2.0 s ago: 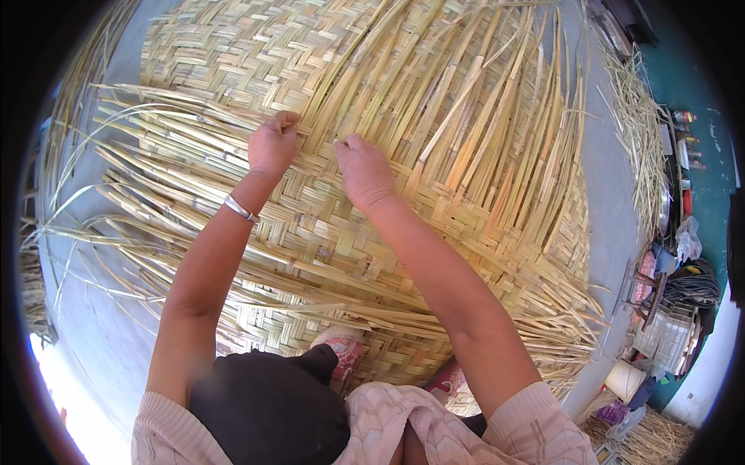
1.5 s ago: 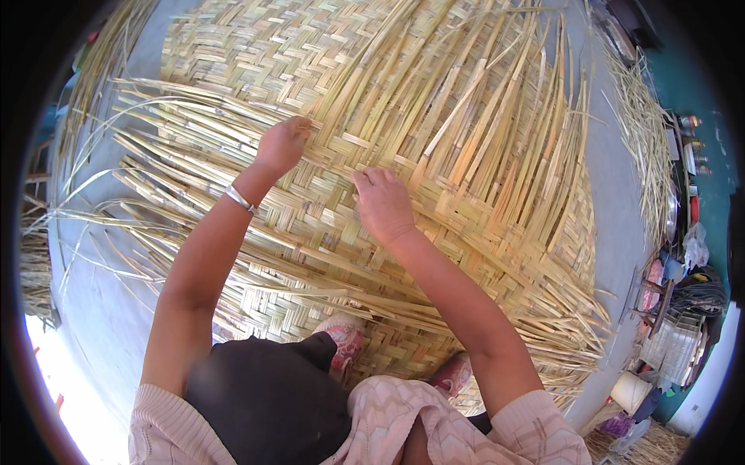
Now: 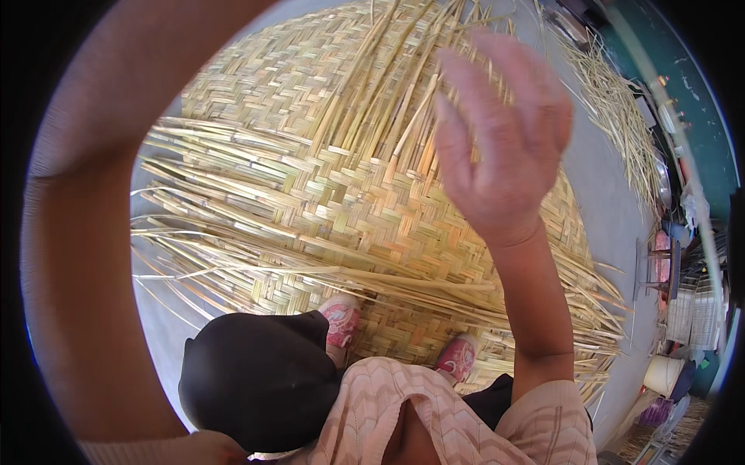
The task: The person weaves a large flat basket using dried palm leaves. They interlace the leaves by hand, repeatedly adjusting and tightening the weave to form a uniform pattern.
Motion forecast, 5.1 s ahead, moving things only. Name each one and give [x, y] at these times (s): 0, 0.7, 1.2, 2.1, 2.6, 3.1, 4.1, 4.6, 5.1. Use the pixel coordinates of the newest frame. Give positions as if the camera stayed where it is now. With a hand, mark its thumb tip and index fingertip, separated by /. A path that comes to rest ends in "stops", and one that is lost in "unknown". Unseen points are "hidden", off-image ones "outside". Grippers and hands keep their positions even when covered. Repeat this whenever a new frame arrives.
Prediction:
long thin dried palm strip: hidden [463, 168] [440, 151] [405, 125] [410, 138] [412, 137] [413, 130] [415, 130] [398, 139]
bunch of yellow-green palm strips: [359, 81] [359, 81] [362, 75] [355, 81] [355, 86] [356, 86] [389, 98] [393, 99] [388, 87]
right hand: [443, 105]/[453, 62] [467, 160]/[458, 161] [434, 151]/[427, 154] [402, 131]/[401, 125] [401, 130]/[406, 136] [399, 117]/[407, 121] [400, 110]/[405, 116] [405, 109]/[407, 113] [398, 138]/[399, 141]

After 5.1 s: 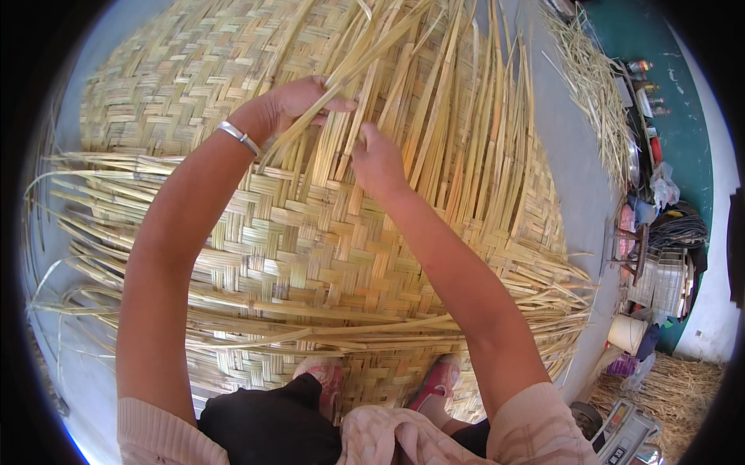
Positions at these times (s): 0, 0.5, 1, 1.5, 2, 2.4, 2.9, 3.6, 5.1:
long thin dried palm strip: [359, 142] [355, 145] [353, 166] [349, 167] [354, 166] [352, 164] [356, 164] [349, 178] [346, 181]
bunch of yellow-green palm strips: [347, 72] [290, 60] [288, 78] stops
left hand: [354, 105]/[349, 102] [254, 52]/[270, 49] [155, 77]/[177, 82] [126, 115]/[131, 111] [173, 123]/[173, 123] [206, 112]/[195, 99] [232, 132]/[215, 129] [248, 156]/[230, 151] [286, 193]/[290, 170]
right hand: [359, 141]/[360, 143] [361, 149]/[357, 156] [366, 169]/[369, 179] [365, 168]/[371, 182] [370, 170]/[380, 177] [370, 164]/[381, 177] [371, 162]/[382, 175] [363, 178]/[368, 182] [333, 194]/[325, 176]

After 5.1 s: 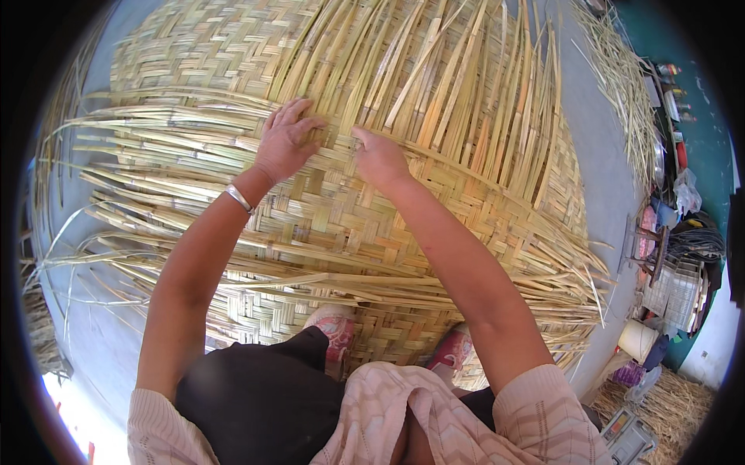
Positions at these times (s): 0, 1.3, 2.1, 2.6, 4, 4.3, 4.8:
long thin dried palm strip: [375, 136] [447, 154] [459, 113] [460, 101] [444, 97] [455, 102] [471, 152]
bunch of pale golden palm strips: [428, 72] [428, 72] [421, 75] [408, 66] [442, 58] [431, 59] [422, 62]
left hand: [315, 144]/[321, 122] [399, 142]/[401, 132] [390, 111]/[385, 105] [392, 102]/[394, 98] [429, 91]/[431, 112] [419, 85]/[421, 109] [402, 89]/[408, 110]
right hand: [362, 147]/[355, 131] [502, 167]/[488, 160] [456, 113]/[460, 116] [455, 97]/[464, 105] [469, 70]/[444, 69] [477, 79]/[468, 76] [485, 153]/[481, 159]

